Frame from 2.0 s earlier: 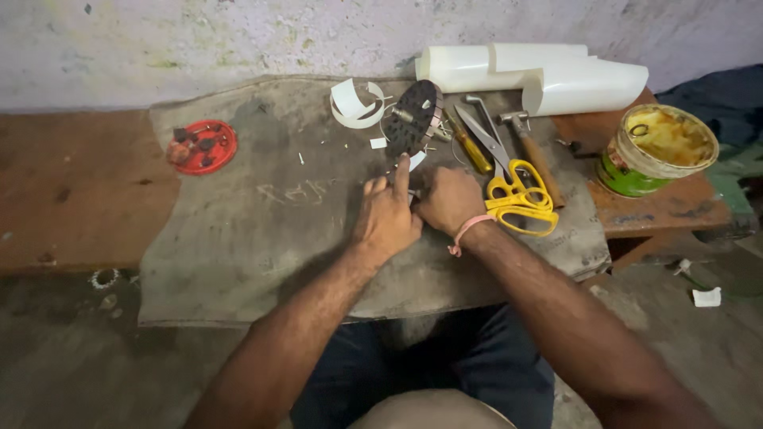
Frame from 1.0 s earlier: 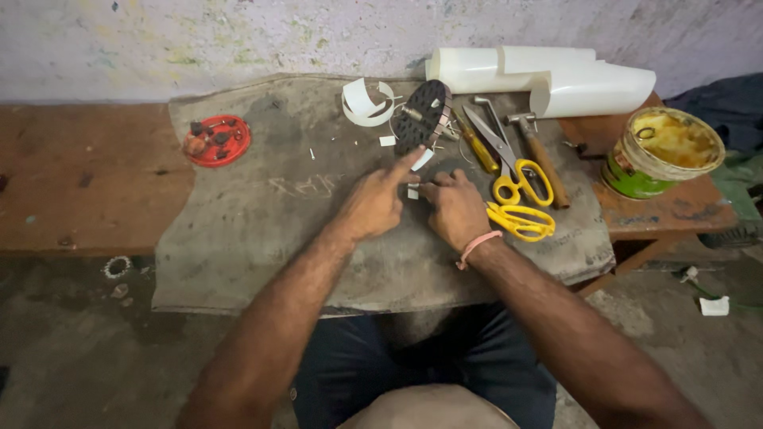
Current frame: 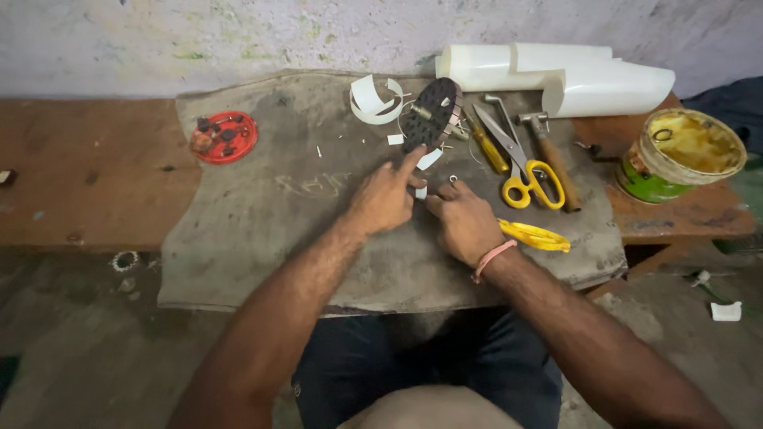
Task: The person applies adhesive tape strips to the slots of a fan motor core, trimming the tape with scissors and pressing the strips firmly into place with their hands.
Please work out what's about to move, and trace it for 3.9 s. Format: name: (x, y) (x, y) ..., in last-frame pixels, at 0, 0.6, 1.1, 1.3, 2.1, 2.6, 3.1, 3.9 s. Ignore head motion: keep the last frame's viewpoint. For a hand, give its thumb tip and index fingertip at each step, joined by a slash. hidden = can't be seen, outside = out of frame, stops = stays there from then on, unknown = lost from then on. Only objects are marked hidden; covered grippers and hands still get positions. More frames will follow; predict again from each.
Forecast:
black slotted fan motor core: (432, 114) (432, 114) (432, 114) (432, 114) (432, 114) (432, 114) (432, 114) (446, 99)
bright yellow-handled scissors: (513, 230) (528, 198) stops
small white tape strip: (421, 192) (420, 192) (441, 194) (450, 188) (445, 202) (449, 200) (446, 187) (474, 125)
left hand: (403, 198)/(419, 147) (417, 197)/(417, 148) (437, 213)/(465, 185) (427, 202)/(431, 162) (437, 201)/(438, 195) (442, 192)/(438, 190) (436, 178)/(436, 175) (458, 129)/(444, 120)
right hand: (446, 227)/(428, 205) (465, 217)/(450, 207) (452, 197)/(447, 199) (452, 189)/(450, 188) (451, 199)/(452, 195) (447, 199)/(458, 200) (449, 200)/(450, 184) (474, 133)/(479, 125)

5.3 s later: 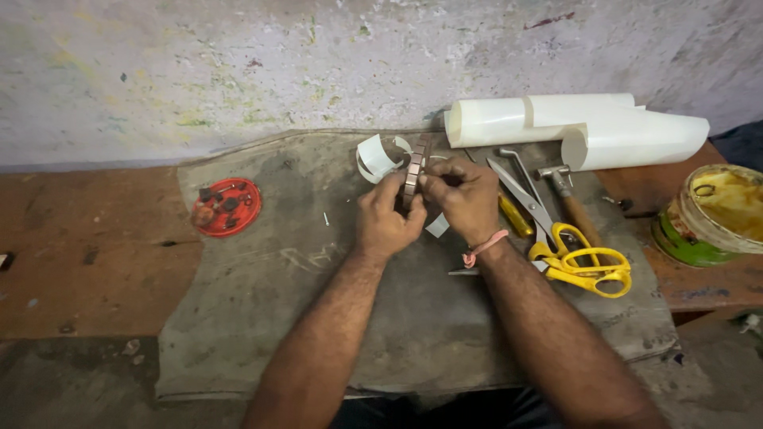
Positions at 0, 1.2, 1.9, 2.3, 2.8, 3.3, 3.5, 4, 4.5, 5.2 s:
black slotted fan motor core: (415, 170) (415, 175) (412, 174) (415, 170) (414, 173) (413, 171) (413, 171) (416, 171) (419, 179) (443, 192)
left hand: (418, 197)/(406, 172) (418, 199)/(406, 180) (416, 195)/(405, 179) (416, 193)/(405, 179) (416, 197)/(407, 182) (415, 194)/(403, 178) (414, 194)/(403, 179) (417, 196)/(409, 188) (422, 199)/(410, 185) (450, 229)/(435, 195)
right hand: (425, 178)/(428, 177) (424, 191)/(427, 178) (422, 190)/(425, 179) (425, 186)/(427, 179) (425, 186)/(425, 183) (428, 186)/(431, 180) (426, 185)/(429, 178) (425, 185)/(427, 180) (440, 178)/(439, 150) (462, 200)/(457, 168)

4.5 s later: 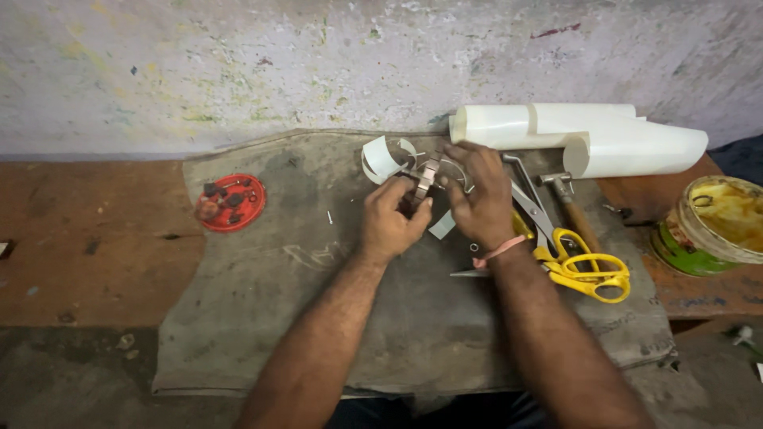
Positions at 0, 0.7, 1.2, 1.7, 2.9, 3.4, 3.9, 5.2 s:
black slotted fan motor core: (426, 181) (449, 194) (450, 195) (453, 194) stops
left hand: (427, 200)/(416, 186) (453, 231)/(440, 198) (454, 230)/(447, 195) (455, 198)/(448, 196) (453, 200)/(444, 198) (454, 196)/(445, 196) (452, 198)/(449, 195) (457, 219)/(453, 193)
right hand: (446, 181)/(447, 153) (466, 202)/(463, 171) (467, 200)/(463, 175) (469, 199)/(463, 179) (472, 203)/(462, 176) (474, 204)/(465, 176) (471, 208)/(468, 172) (470, 209)/(467, 169)

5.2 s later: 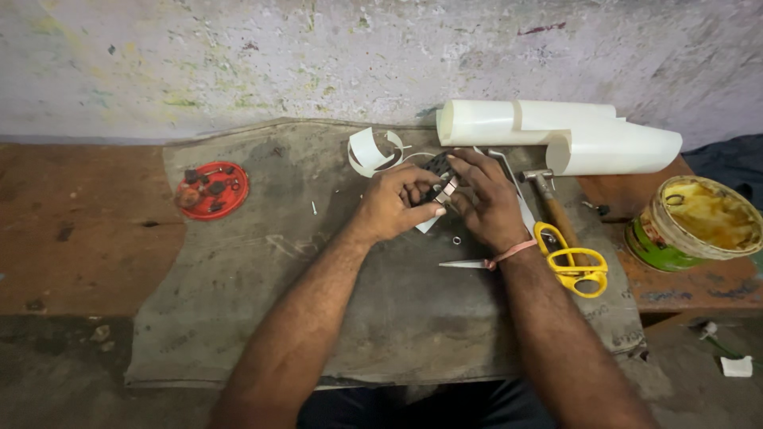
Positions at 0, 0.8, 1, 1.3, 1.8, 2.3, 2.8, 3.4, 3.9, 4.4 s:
black slotted fan motor core: (441, 182) (450, 176) (451, 176) (449, 176) (451, 176) (448, 182) (447, 206) stops
small white tape strip: hidden hidden hidden hidden hidden (472, 191) (493, 229) (480, 244) (481, 256) (472, 258)
left hand: (439, 210)/(436, 184) (445, 209)/(441, 179) (446, 207)/(439, 181) (447, 205)/(442, 179) (448, 205)/(442, 178) (448, 204)/(442, 175) (486, 236)/(496, 224) (475, 254)/(469, 244) (476, 260)/(479, 246) (464, 252)/(470, 244)
right hand: (452, 200)/(450, 159) (459, 199)/(459, 147) (460, 200)/(460, 146) (457, 201)/(459, 145) (457, 195)/(461, 189) (481, 196)/(484, 201) (503, 228)/(488, 229) (485, 250)/(486, 242) (499, 256)/(495, 258) (488, 266)/(489, 260)

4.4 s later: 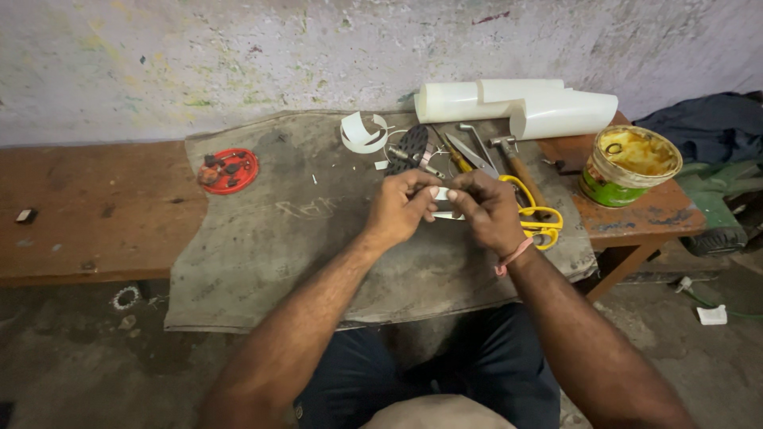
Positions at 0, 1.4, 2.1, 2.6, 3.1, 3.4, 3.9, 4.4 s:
bright yellow-handled scissors: (526, 225) (526, 225) (500, 233) (527, 162) (509, 168) stops
large dull-yellow-handled scissors: (495, 176) (495, 176) (495, 176) (495, 176) (490, 178) (491, 185) (460, 212) (445, 223)
small white tape strip: (441, 193) (413, 177) (400, 155) (400, 158) (407, 161) (408, 157) (411, 146) (411, 142)
left hand: (435, 190)/(439, 184) (415, 175)/(413, 169) (399, 157)/(399, 145) (398, 160)/(397, 150) (403, 163)/(403, 151) (402, 159)/(402, 147) (405, 149)/(406, 136) (408, 145)/(406, 134)
right hand: (453, 195)/(453, 191) (484, 194)/(483, 176) (537, 243)/(518, 222) (520, 182)/(523, 164) (499, 200)/(505, 188) (491, 198)/(499, 173) (482, 257)/(459, 219) (459, 270)/(443, 223)

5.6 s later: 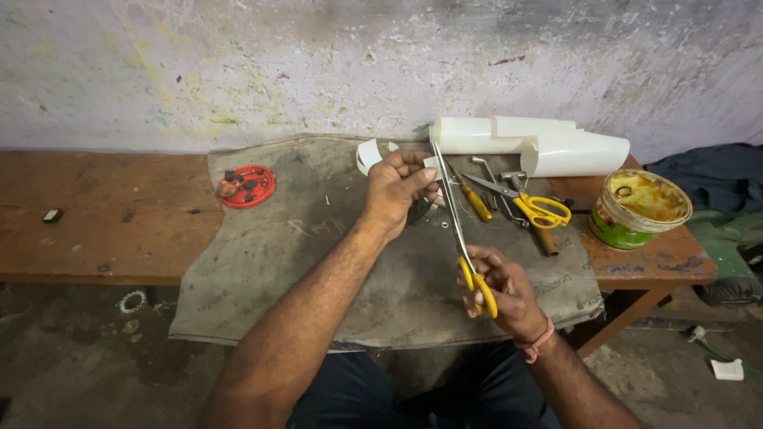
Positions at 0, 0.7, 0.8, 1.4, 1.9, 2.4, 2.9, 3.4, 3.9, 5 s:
large dull-yellow-handled scissors: (463, 250) (464, 251) (464, 251) (504, 220) (462, 181) stops
small white tape strip: (433, 169) (435, 167) (435, 167) (415, 171) (433, 193) (445, 202) (448, 210) (447, 216) (448, 221) (452, 221)
left hand: (430, 172)/(429, 161) (434, 170)/(432, 163) (433, 170)/(432, 161) (425, 177)/(416, 176) (448, 209)/(428, 196) (446, 206)/(444, 191) (444, 205)/(446, 206) (446, 212)/(445, 214) (448, 217)/(446, 217) (449, 218)/(451, 219)
right hand: (477, 297)/(462, 253) (476, 298)/(462, 256) (476, 299)/(462, 256) (504, 242)/(516, 219) (470, 219)/(468, 208) (455, 204)/(454, 197) (457, 210)/(458, 209) (456, 215)/(458, 213) (455, 219)/(457, 217) (462, 216)/(460, 217)

